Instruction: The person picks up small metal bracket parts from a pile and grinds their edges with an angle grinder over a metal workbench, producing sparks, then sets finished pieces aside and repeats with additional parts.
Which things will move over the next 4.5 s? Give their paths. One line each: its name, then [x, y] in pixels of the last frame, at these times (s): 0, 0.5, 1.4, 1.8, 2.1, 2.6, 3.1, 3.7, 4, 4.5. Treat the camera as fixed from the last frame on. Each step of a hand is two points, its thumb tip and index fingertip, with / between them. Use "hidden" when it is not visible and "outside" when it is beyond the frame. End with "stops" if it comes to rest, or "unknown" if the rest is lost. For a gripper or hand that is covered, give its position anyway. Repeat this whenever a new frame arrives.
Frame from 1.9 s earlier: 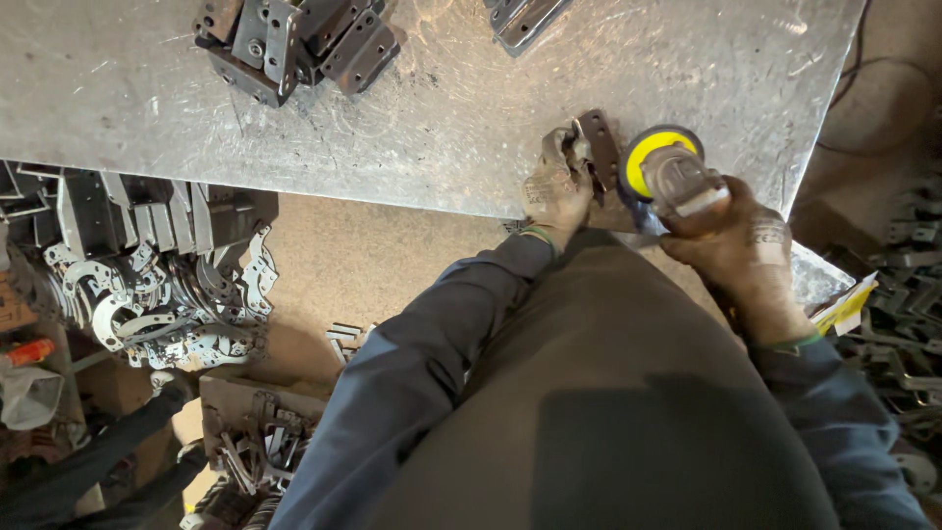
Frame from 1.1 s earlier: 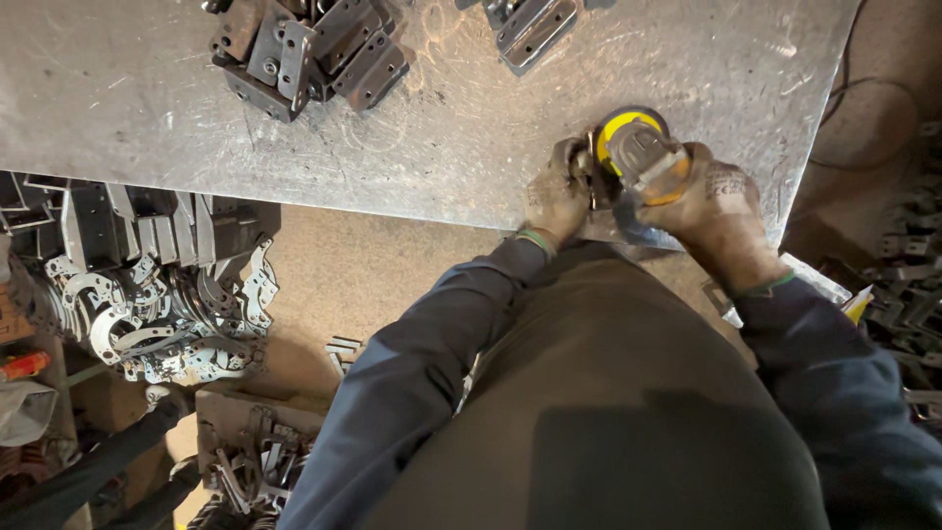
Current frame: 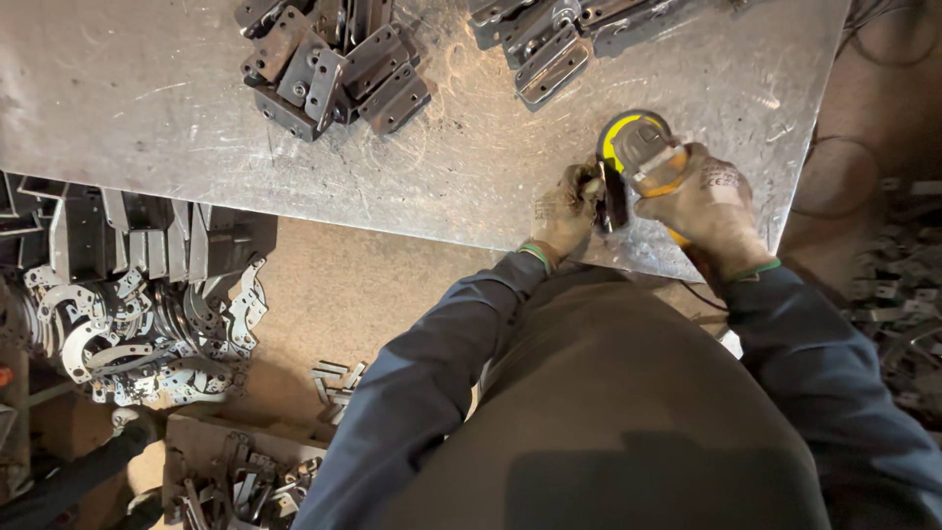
angle grinder with yellow disc: [656, 166] [681, 178] [695, 262] [699, 244] [714, 248] [776, 268] [819, 276] [833, 278] [870, 285] [885, 301]
bent metal bracket with holes: [611, 196] [614, 194] [616, 188] [619, 186] [619, 183] [616, 182] [625, 218] [623, 199] [664, 190] [676, 209]
left hand: [599, 179]/[591, 168] [604, 177]/[593, 170] [601, 172]/[593, 169] [603, 170]/[595, 166] [605, 169]/[596, 163] [601, 193]/[593, 161] [604, 220]/[601, 195] [613, 198]/[606, 181] [670, 194]/[663, 166] [662, 213]/[661, 203]
right hand: [642, 208]/[682, 158] [659, 218]/[688, 180] [674, 301]/[721, 247] [676, 282]/[713, 239] [693, 290]/[739, 234] [731, 293]/[761, 253] [765, 298]/[790, 253] [780, 300]/[809, 253] [809, 304]/[838, 263] [825, 322]/[851, 275]

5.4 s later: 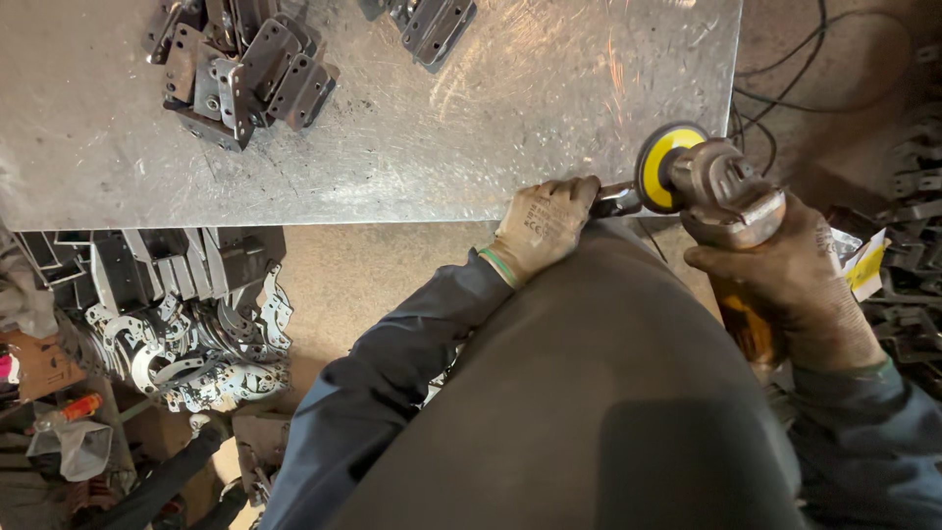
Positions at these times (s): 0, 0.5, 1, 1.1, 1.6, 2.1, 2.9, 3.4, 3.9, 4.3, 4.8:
angle grinder with yellow disc: [733, 216] [724, 236] [729, 230] [729, 233] [727, 230] [732, 231] [745, 216] [693, 191] [692, 198] [733, 207] [750, 215]
bent metal bracket with holes: [608, 199] [597, 213] [604, 197] [606, 195] [606, 186] [598, 176] [535, 179] [581, 186] [584, 188] [592, 187] [541, 179]
left hand: [579, 208]/[590, 185] [582, 217]/[587, 205] [574, 215]/[581, 179] [574, 213]/[578, 175] [575, 209]/[581, 165] [573, 204]/[573, 158] [530, 173]/[518, 156] [575, 185]/[573, 164] [575, 185]/[575, 171] [567, 183]/[571, 163] [527, 175]/[512, 161]
right hand: [693, 259]/[703, 211] [684, 273]/[700, 212] [690, 273]/[696, 224] [692, 274]/[699, 229] [689, 270]/[699, 226] [690, 269]/[705, 217] [697, 253]/[719, 204] [648, 231]/[673, 174] [650, 242]/[662, 186] [688, 242]/[702, 200] [701, 248]/[721, 194]

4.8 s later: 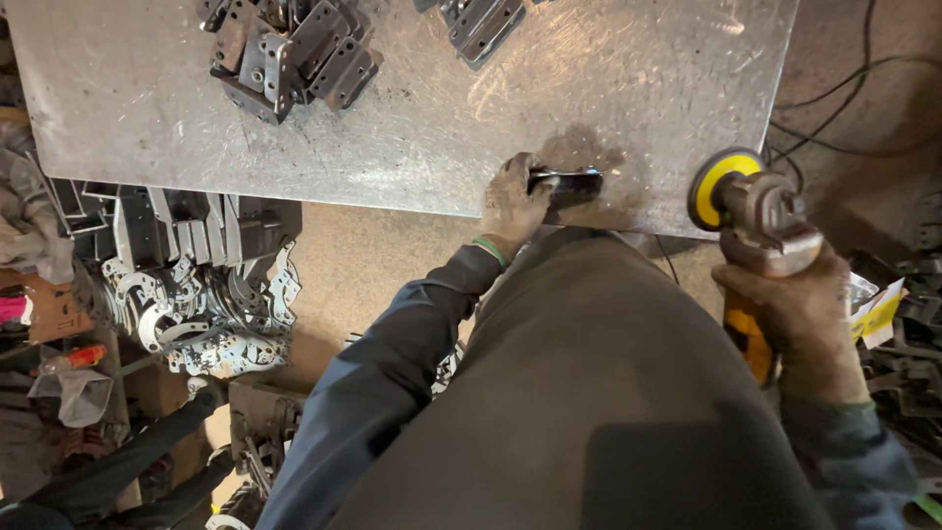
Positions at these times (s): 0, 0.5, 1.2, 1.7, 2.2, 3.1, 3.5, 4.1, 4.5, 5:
angle grinder with yellow disc: [773, 244] [769, 250] [752, 244] [761, 247] [757, 242] [746, 228] [733, 220] [750, 231] [771, 235] [747, 228]
bent metal bracket with holes: [567, 185] [589, 181] [624, 207] [637, 199] [634, 188] [610, 171] [615, 156] [586, 162] [556, 179] [556, 182]
left hand: [554, 180]/[541, 164] [586, 183]/[587, 173] [605, 218]/[615, 188] [610, 209]/[622, 178] [604, 200]/[618, 165] [598, 181]/[587, 147] [604, 164]/[589, 135] [582, 154]/[573, 117] [522, 160]/[571, 160] [548, 193]/[548, 180]
right hand: [720, 271]/[746, 220] [717, 279]/[738, 236] [712, 282]/[723, 232] [722, 287]/[733, 228] [715, 279]/[726, 225] [705, 260]/[724, 208] [692, 262]/[709, 207] [704, 264]/[723, 219] [719, 266]/[740, 223] [695, 257]/[715, 209]

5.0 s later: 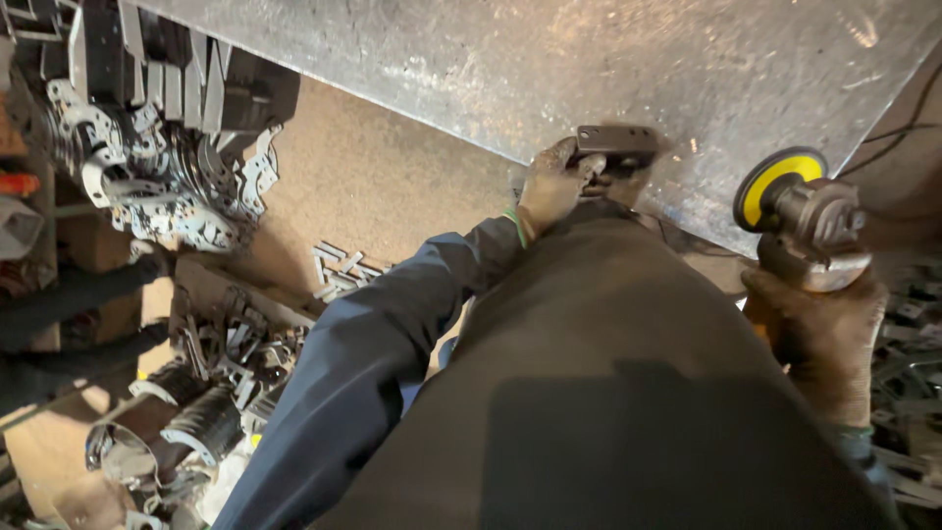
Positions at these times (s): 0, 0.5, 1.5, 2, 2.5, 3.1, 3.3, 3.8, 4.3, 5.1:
angle grinder with yellow disc: [815, 258] [795, 237] [673, 211] [707, 226] [616, 194] [642, 175] [649, 186] [598, 186] [618, 171] [702, 225]
bent metal bracket with holes: [614, 149] [593, 192] [597, 188] [603, 188] [573, 195] [592, 182] [585, 181] [562, 190] [569, 187] [596, 185]
left hand: [602, 158]/[605, 143] [579, 200]/[581, 180] [585, 201]/[587, 197] [584, 197]/[583, 199] [578, 193]/[583, 195] [587, 200]/[590, 199] [584, 185]/[578, 187] [571, 193]/[574, 189] [572, 190]/[572, 181] [579, 188]/[572, 187]
right hand: [749, 272]/[787, 228] [742, 265]/[772, 214] [626, 243]/[700, 209] [651, 252]/[734, 222] [588, 232]/[643, 174] [603, 212]/[669, 156] [612, 222]/[677, 161] [576, 223]/[617, 158] [595, 213]/[643, 138] [655, 258]/[710, 228]

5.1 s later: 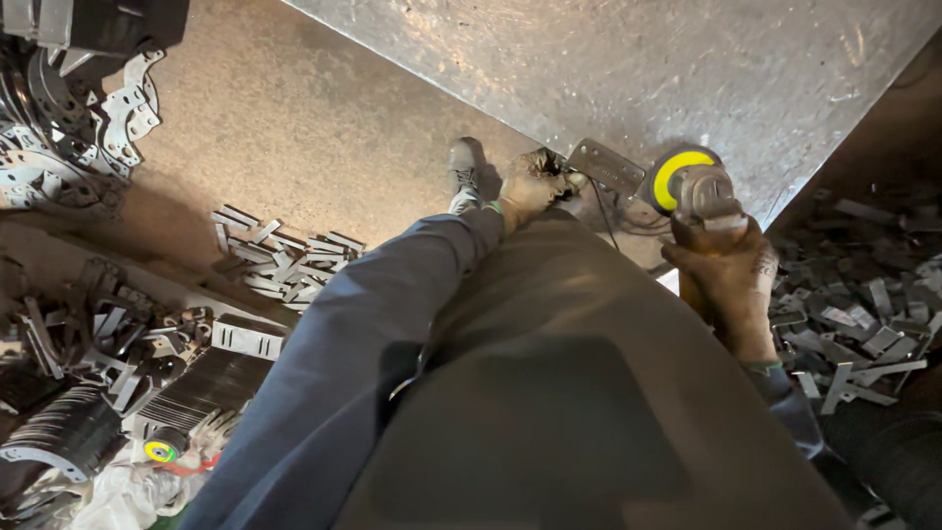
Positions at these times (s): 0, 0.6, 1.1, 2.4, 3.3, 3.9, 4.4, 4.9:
angle grinder with yellow disc: [711, 219] [693, 194] [668, 195] [700, 217] [733, 213] [798, 260] [773, 234] [771, 248]
bent metal bracket with holes: [605, 171] [600, 169] [592, 164] [602, 168] [594, 164] [657, 132] [683, 182] [693, 184]
left hand: [589, 172]/[578, 171] [577, 173]/[578, 167] [585, 174]/[578, 171] [590, 170]/[581, 168] [588, 165]/[582, 141] [645, 142]/[654, 124] [685, 192]/[685, 180] [688, 197]/[688, 182]
right hand: [666, 250]/[713, 222] [650, 227]/[717, 176] [639, 216]/[694, 171] [663, 254]/[724, 208] [687, 238]/[718, 207] [739, 271]/[773, 241] [717, 244]/[794, 214] [719, 260]/[786, 229]

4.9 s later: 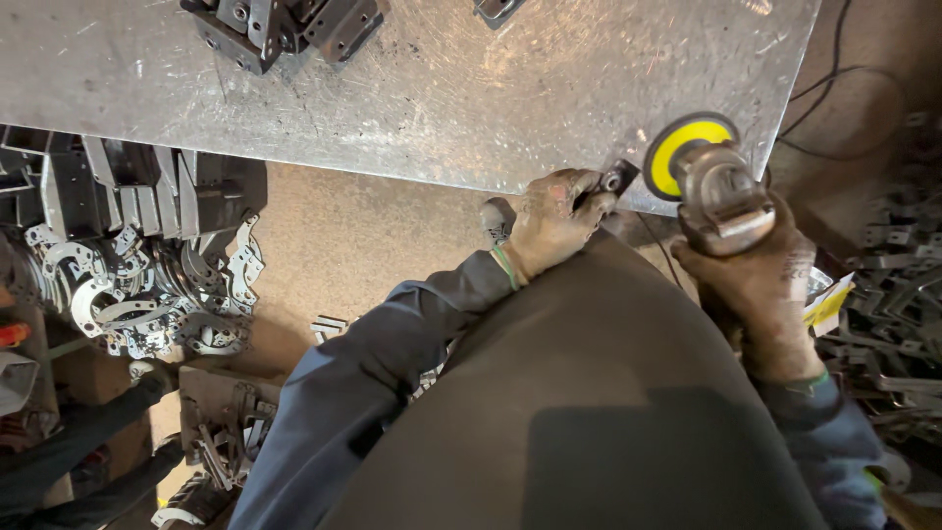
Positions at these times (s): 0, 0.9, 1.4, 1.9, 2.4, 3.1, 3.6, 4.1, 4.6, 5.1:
angle grinder with yellow disc: [727, 215] [750, 226] [723, 215] [766, 232] [728, 231] [751, 234] [751, 238] stops
bent metal bracket with holes: [611, 184] [618, 184] [622, 192] [622, 180] [619, 182] [623, 178] [625, 188] [612, 198] [617, 203] [638, 213]
left hand: [610, 197]/[607, 184] [613, 200]/[607, 182] [615, 210]/[626, 201] [608, 200]/[613, 175] [604, 215]/[631, 174] [596, 215]/[624, 168] [605, 215]/[613, 182] [607, 215]/[611, 193] [612, 222]/[621, 196] [617, 228]/[632, 183]
right hand: [676, 242]/[740, 191] [697, 254]/[737, 207] [673, 245]/[729, 188] [713, 267]/[738, 214] [690, 270]/[751, 192] [707, 271]/[722, 217] [712, 284]/[714, 234] [710, 279]/[724, 227] [711, 275]/[716, 221] [725, 284]/[711, 228]

